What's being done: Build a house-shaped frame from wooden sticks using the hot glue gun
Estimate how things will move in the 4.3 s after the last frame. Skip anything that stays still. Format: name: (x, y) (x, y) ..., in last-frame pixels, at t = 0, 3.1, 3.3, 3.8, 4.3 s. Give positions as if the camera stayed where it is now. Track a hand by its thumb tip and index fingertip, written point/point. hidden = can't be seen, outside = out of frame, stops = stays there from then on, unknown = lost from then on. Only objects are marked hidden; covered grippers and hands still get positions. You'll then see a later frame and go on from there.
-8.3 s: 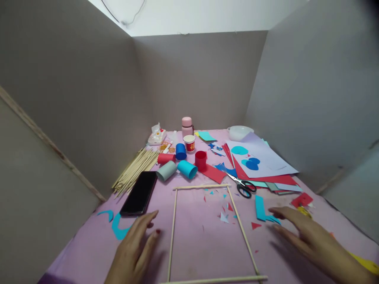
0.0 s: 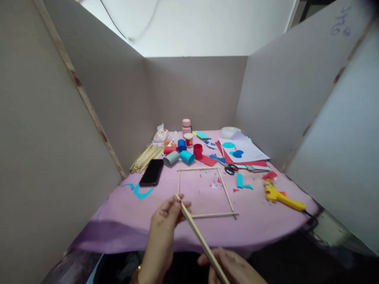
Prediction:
wooden stick: (200, 240) (185, 175) (193, 165) (197, 162) (197, 159)
wooden stick: (204, 241) (188, 175) (195, 165) (199, 162) (199, 161)
left hand: (182, 200)/(182, 198) (190, 165)/(189, 163) (194, 156)/(196, 155) (201, 156)/(205, 155) (200, 154)/(205, 152)
right hand: (215, 246)/(200, 267) (196, 195)/(193, 198) (199, 177)/(196, 179) (199, 157)/(195, 155) (197, 158)/(193, 152)

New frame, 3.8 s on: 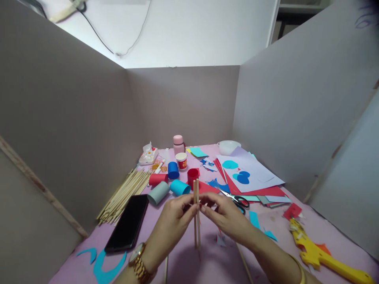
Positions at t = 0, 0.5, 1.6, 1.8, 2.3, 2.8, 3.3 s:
wooden stick: (195, 215) (195, 210) (187, 204) (192, 203) (194, 201) (191, 205) (192, 205)
wooden stick: (198, 215) (198, 210) (207, 207) (214, 209) stops
left hand: (201, 204)/(207, 199) (200, 200)/(206, 194) (196, 197)/(203, 195) (202, 195)/(205, 198) (203, 197)/(207, 186) (201, 193)/(206, 188) (197, 198)/(203, 194)
right hand: (199, 206)/(192, 200) (195, 206)/(189, 193) (202, 200)/(195, 201) (208, 200)/(200, 202) (210, 205)/(207, 214) (207, 207)/(207, 217) (207, 211)/(206, 220)

